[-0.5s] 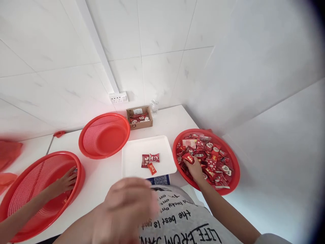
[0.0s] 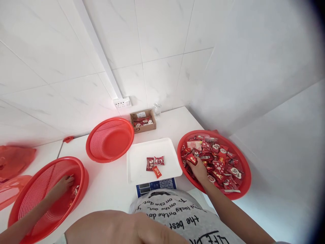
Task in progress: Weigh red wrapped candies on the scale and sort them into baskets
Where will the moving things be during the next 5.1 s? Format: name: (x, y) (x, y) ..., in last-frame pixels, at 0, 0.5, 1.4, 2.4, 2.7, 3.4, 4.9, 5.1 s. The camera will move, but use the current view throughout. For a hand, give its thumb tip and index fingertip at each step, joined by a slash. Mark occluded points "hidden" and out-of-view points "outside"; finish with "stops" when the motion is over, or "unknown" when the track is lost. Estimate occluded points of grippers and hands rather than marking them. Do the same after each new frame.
dark red wrapped candy: (150, 163) (150, 163) (157, 160) (156, 162) hidden hidden (150, 154) (150, 154)
right hand: (188, 160)/(191, 156) (188, 159)/(191, 155) (166, 163)/(165, 155) (161, 166)/(159, 160) (173, 161)/(171, 155) (203, 158)/(205, 151) (171, 170)/(164, 163) (174, 165)/(168, 159)

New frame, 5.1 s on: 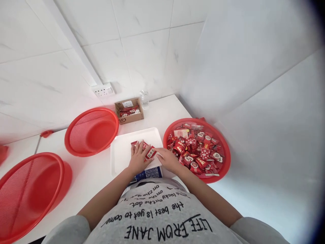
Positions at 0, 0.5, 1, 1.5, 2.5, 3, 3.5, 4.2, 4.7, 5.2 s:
dark red wrapped candy: (134, 145) (134, 145) (134, 145) (133, 144) (133, 143) (129, 147) (128, 145) (127, 146) (129, 144) (131, 143)
red and white wrapped candy: (145, 146) (144, 147) (144, 147) (145, 147) (144, 150) (144, 151) (144, 151) (139, 145) (136, 141) (144, 144)
red candy with white label: (151, 153) (148, 155) (148, 155) (148, 155) (148, 155) (148, 155) (133, 156) (136, 158) (136, 159) hidden
red polka-dot wrapped candy: hidden hidden hidden hidden hidden hidden (178, 140) (143, 151) (143, 151) (145, 156)
left hand: (151, 158)/(150, 146) (143, 158)/(149, 151) (135, 160)/(140, 154) (147, 155)/(146, 143) (147, 156)/(146, 145) (131, 155)/(126, 144) (138, 158)/(134, 146) (140, 149)/(140, 149) (138, 145)/(135, 139) (146, 158)/(146, 145)
right hand: (158, 154)/(152, 149) (195, 147)/(195, 139) (193, 147)/(195, 140) (193, 147)/(194, 141) (193, 147)/(194, 142) (192, 147)/(192, 143) (179, 145)/(179, 139) (158, 157)/(156, 150) (161, 158)/(156, 153) (161, 159)/(156, 156)

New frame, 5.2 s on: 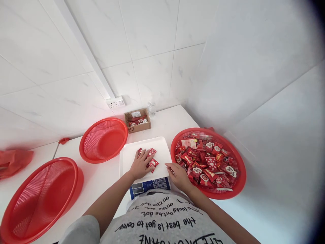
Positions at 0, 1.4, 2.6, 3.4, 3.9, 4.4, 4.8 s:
dark red wrapped candy: (140, 152) hidden hidden (120, 143) stops
red and white wrapped candy: (152, 152) (150, 155) (150, 155) (150, 155) (150, 159) (112, 144) (112, 144)
red candy with white label: hidden (146, 165) (142, 167) (107, 146) stops
red polka-dot wrapped candy: (153, 165) (155, 164) (155, 164) (155, 164) (152, 163) (123, 151) (123, 151)
left hand: (154, 167)/(154, 154) (152, 166)/(148, 153) (142, 170)/(146, 163) (134, 151)/(132, 141) (150, 162)/(152, 158) unknown
right hand: (169, 169)/(164, 165) (169, 169)/(164, 167) (169, 169)/(164, 167) (169, 169)/(164, 167) (169, 169)/(164, 167) (170, 169)/(165, 165) (182, 165)/(181, 154)

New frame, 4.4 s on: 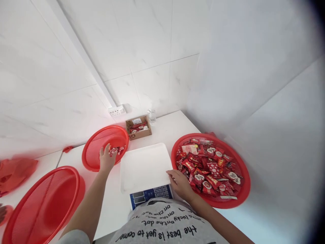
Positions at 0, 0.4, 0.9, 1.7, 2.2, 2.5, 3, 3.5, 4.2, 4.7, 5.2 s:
right hand: (171, 176)/(165, 172) (184, 172)/(182, 160) (200, 162)/(197, 155) (189, 166)/(189, 158) (185, 164)/(188, 155) (187, 166)/(187, 156) (202, 160)/(204, 153) (214, 157)/(217, 150) (199, 162)/(197, 157) (185, 165)/(181, 162) (216, 155)/(216, 159)

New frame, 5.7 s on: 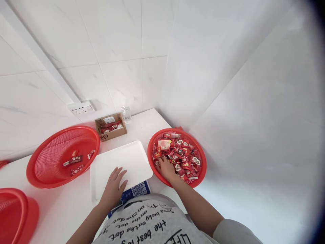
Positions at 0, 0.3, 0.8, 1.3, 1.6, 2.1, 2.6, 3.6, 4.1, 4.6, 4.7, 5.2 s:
red and white patterned candy: hidden hidden hidden hidden hidden hidden hidden hidden hidden hidden (142, 144) (118, 157)
dark red candy with white emblem: hidden hidden hidden hidden hidden hidden hidden hidden hidden hidden (144, 159) (135, 168)
left hand: (125, 180)/(126, 172) (123, 180)/(125, 172) (125, 179)/(127, 172) (124, 180)/(126, 172) (124, 180)/(126, 173) (122, 179)/(125, 171) (124, 179)/(126, 172) (120, 181)/(122, 173) (124, 179)/(126, 172) (127, 180)/(128, 171) (127, 178)/(126, 167) (128, 176)/(120, 160)
right hand: (158, 165)/(158, 159) (164, 160)/(161, 156) (165, 160)/(161, 156) (158, 165)/(155, 155) (160, 162)/(156, 158) (169, 155)/(167, 151) (182, 149)/(178, 144) (162, 159)/(159, 156) (156, 154)/(155, 148) unknown

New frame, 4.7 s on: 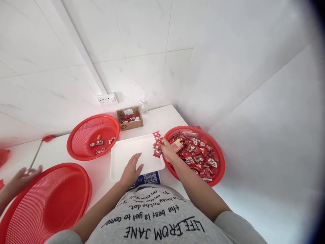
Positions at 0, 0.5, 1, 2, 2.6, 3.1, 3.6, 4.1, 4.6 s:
red and white patterned candy: (157, 136) (135, 145) (135, 145) (127, 151) (135, 147) (132, 148) stops
dark red candy with white emblem: (158, 150) (149, 157) (147, 154) (144, 156) (144, 159) (136, 162) stops
left hand: (141, 164)/(141, 154) (142, 163)/(136, 148) (147, 157)/(146, 149) (139, 162)/(132, 150) (144, 160)/(142, 149) (139, 165)/(136, 151) (127, 167)/(126, 156) (128, 166)/(127, 157) (137, 169)/(132, 153)
right hand: (157, 142)/(155, 139) (173, 144)/(171, 140) (186, 149)/(188, 142) (156, 156)/(153, 150) (158, 159)/(157, 151) (164, 156)/(164, 149) (173, 165)/(171, 157) (171, 151)/(170, 152) (157, 152)/(158, 147)

